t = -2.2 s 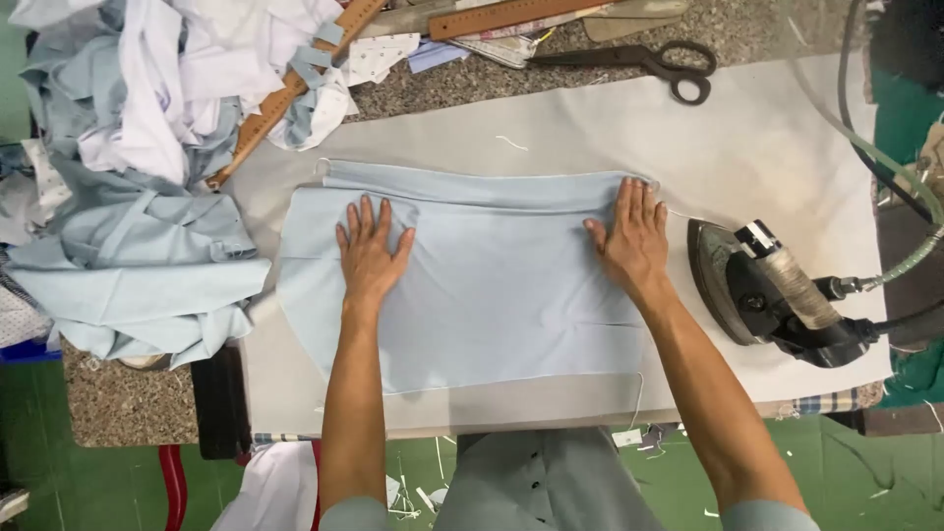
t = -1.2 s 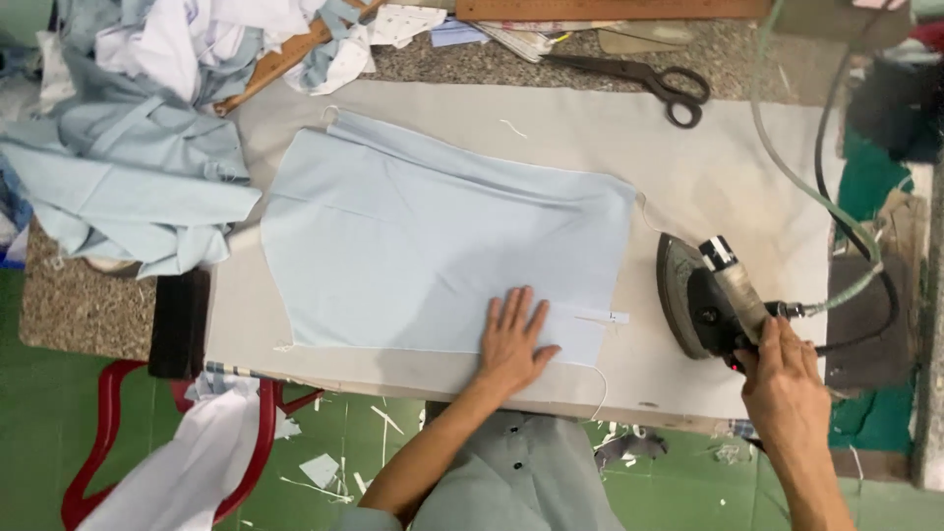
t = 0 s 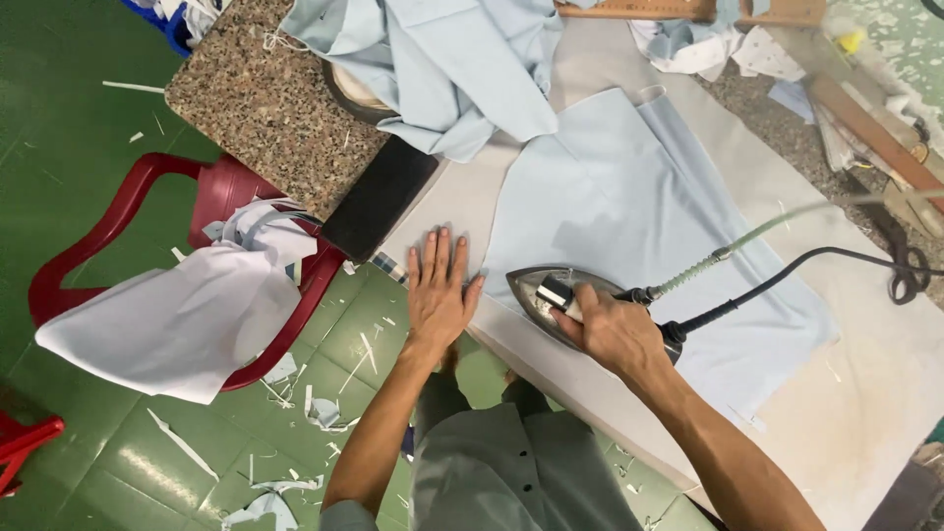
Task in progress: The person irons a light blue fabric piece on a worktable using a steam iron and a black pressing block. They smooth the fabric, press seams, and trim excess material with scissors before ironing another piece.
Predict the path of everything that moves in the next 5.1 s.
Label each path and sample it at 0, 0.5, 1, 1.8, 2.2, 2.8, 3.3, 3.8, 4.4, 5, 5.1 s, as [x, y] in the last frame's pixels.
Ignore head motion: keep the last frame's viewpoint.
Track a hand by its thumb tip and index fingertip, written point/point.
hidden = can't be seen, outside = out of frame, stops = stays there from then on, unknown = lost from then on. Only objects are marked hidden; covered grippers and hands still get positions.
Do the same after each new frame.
steam iron: [590, 310] [559, 295] [586, 322] [649, 396] [603, 327] [552, 305] [533, 306] [532, 323] [494, 301] [498, 260] [497, 240]
black pressing block: [379, 198] [380, 188] [450, 287] [574, 463] [685, 433] [647, 399] [647, 399] [639, 385] [611, 381] [577, 338] [559, 324]
left hand: [485, 278]/[465, 238] [421, 204]/[383, 163] [468, 312]/[438, 282] [564, 474]/[558, 458] [678, 443]/[720, 437] [463, 303]/[460, 287] [452, 309]/[441, 312] [662, 418]/[665, 384] [630, 373]/[615, 387] [598, 361]/[605, 330] [580, 347]/[584, 313]
right hand: [558, 316]/[582, 295] [530, 305]/[549, 278] [558, 341]/[573, 314] [619, 415]/[638, 390] [578, 321]/[598, 305] [516, 308]/[541, 287] [500, 312]/[527, 290] [494, 321]/[514, 304] [451, 306]/[478, 282] [456, 277]/[474, 255] [458, 251]/[476, 224]

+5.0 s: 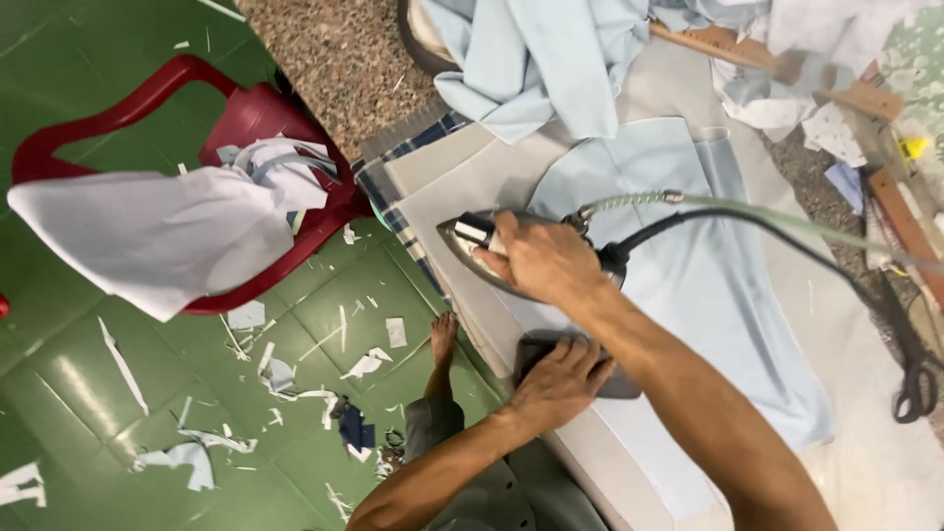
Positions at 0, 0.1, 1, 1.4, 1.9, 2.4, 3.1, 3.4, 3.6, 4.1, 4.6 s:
light blue fabric piece: [679, 295] [679, 295] [679, 295] [679, 295] [679, 295] [679, 295] [635, 320] [642, 325] [636, 339] [659, 347] [672, 332]
steam iron: [528, 254] [534, 232] [678, 341] [649, 463] outside outside stops
black pressing block: [578, 364] [564, 345] [557, 239] [561, 317] [647, 475] [547, 324] [441, 176] stops
left hand: [594, 395]/[610, 364] [579, 375]/[593, 341] [574, 275]/[560, 224] [558, 347]/[599, 327] [635, 505]/[677, 494] [544, 358]/[575, 324] [495, 268]/[474, 244] [490, 265]/[477, 270] [463, 291]/[449, 294] [602, 217]/[597, 219] [571, 288]/[566, 267]
right hand: [481, 257]/[505, 241] [492, 230]/[518, 209] [647, 324]/[677, 327] [605, 468]/[632, 454] outside outside [659, 523]/[667, 508] [670, 522]/[679, 515] outside [737, 518]/[739, 513] [703, 510]/[713, 509]

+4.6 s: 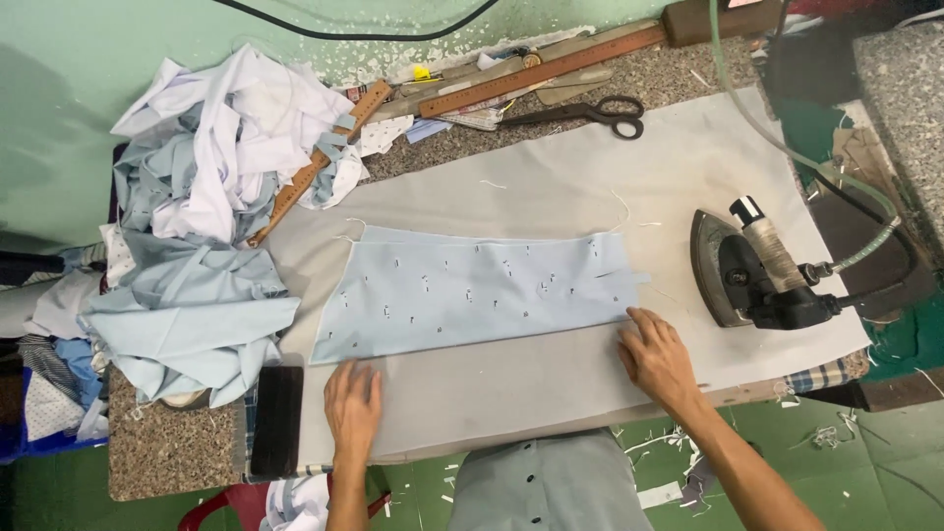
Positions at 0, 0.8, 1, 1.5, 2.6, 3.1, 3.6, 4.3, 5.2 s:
light blue fabric piece: [479, 292] [482, 336] [479, 336] [481, 331] [481, 333] [482, 335] [480, 340] [483, 341] [475, 327]
left hand: [377, 376]/[369, 368] [342, 436]/[347, 416] [369, 391]/[353, 371] [410, 341]/[390, 318] [402, 341]/[380, 317] [410, 348]/[385, 320] [460, 338]/[440, 307] [497, 334]/[483, 314] [389, 399]/[363, 376]
right hand: [620, 343]/[623, 333] [628, 379]/[631, 372] [605, 345]/[611, 316] [595, 334]/[616, 302] [554, 327]/[564, 296] [568, 332]/[573, 303] [537, 325]/[533, 296] [576, 317]/[590, 301] [592, 322]/[599, 293]

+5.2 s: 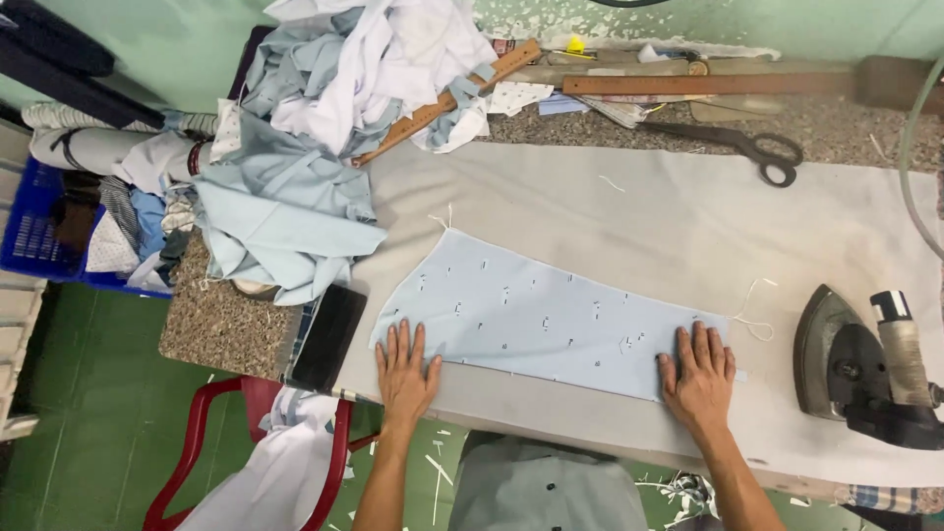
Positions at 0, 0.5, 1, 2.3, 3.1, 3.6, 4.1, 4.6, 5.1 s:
light blue fabric piece: [538, 317] [543, 319] [540, 324] [519, 303] stops
steam iron: [863, 366] [863, 366] [863, 366] [862, 372] [584, 358] [447, 342] [421, 340] [433, 341] [510, 347]
black pressing block: [329, 338] [329, 338] [329, 338] [329, 338] [329, 338] [329, 338] [324, 356] [513, 426] [328, 367]
left hand: [438, 356]/[421, 325] [445, 345]/[425, 314] [487, 316]/[470, 281] [643, 405]/[630, 353] [503, 332]/[483, 298] [382, 333]/[377, 318] [340, 370]/[305, 358] [530, 452]/[500, 417] [349, 382]/[314, 368]
right hand: [662, 355]/[680, 330] [654, 350]/[675, 325] [650, 353]/[671, 326] [874, 352]/[901, 327] [558, 372]/[566, 337] [420, 360]/[432, 333] [395, 357]/[405, 329] [397, 356]/[407, 331] [481, 358]/[491, 324]

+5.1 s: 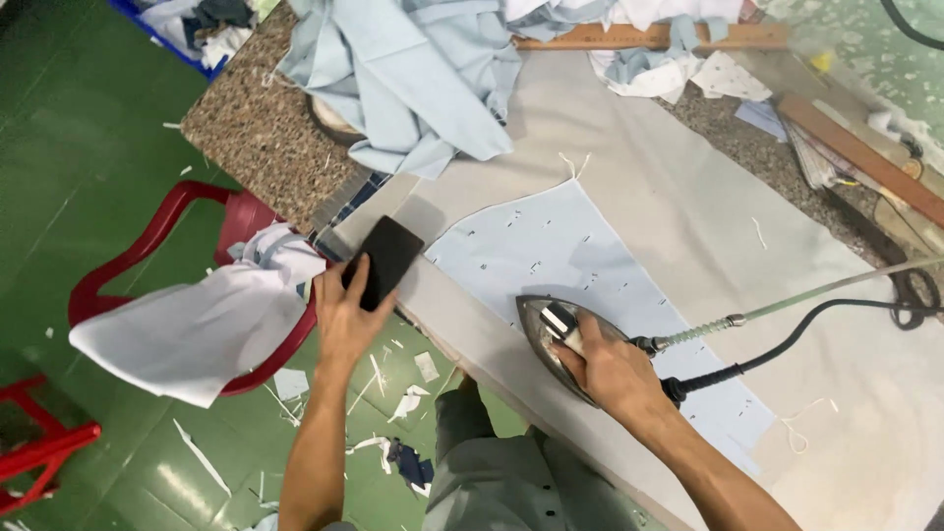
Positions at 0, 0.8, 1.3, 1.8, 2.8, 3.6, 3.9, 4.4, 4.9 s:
steam iron: [590, 351] [617, 374] [530, 306] [512, 298] [440, 243] [591, 242] [559, 315] [588, 364] [658, 413]
black pressing block: [381, 263] [369, 213] [363, 214] [550, 407] [548, 347] [460, 244] [454, 235] [462, 308] [462, 308]
left hand: [393, 289]/[365, 256] [534, 242]/[533, 223] [384, 236]/[365, 203] [564, 433]/[570, 401] [555, 364]/[584, 350] [469, 279]/[461, 247] [453, 259]/[453, 236] [612, 457]/[607, 454] [790, 494]/[744, 451]
right hand: [558, 347]/[578, 316] [582, 373]/[610, 352] [498, 319]/[513, 284] [477, 296]/[500, 275] [396, 252]/[423, 235] [555, 252]/[584, 221] [514, 333]/[527, 303] [546, 364]/[564, 344] [621, 411]/[637, 393]

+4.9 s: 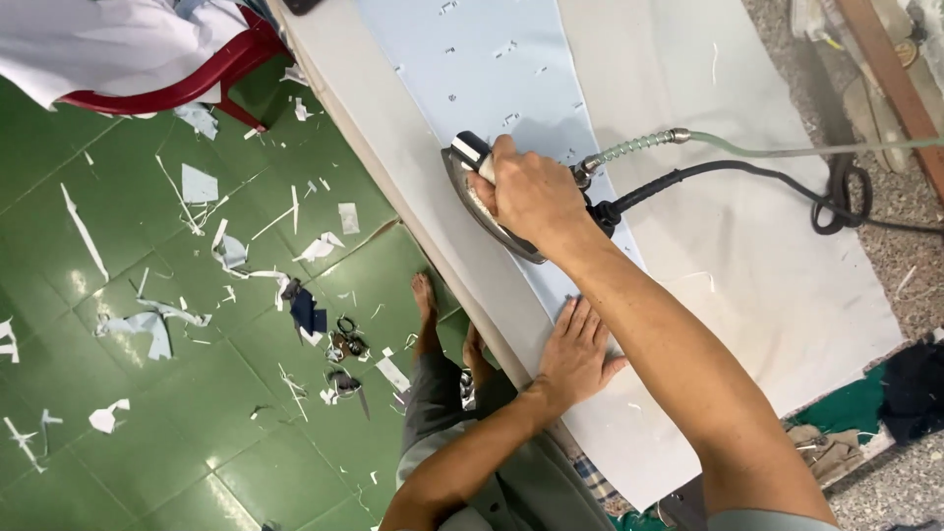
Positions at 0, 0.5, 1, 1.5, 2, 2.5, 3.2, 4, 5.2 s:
steam iron: [516, 199] [554, 257] [579, 280] [577, 278] [579, 285] [612, 408] [686, 434] outside outside
black pressing block: [302, 4] [302, 4] [302, 4] outside [387, 54] [528, 275] [545, 309] outside outside
left hand: [632, 361]/[607, 317] [613, 423]/[620, 409] [438, 365]/[438, 354] [359, 20]/outside [361, 94]/[413, 55] [500, 300]/[551, 289] [503, 303]/[568, 325] outside outside
right hand: [475, 179]/[503, 172] [508, 241]/[539, 235] [528, 264]/[559, 254] [524, 276]/[555, 256] [518, 274]/[554, 264] [597, 384]/[632, 392] [644, 427]/[725, 448] outside outside

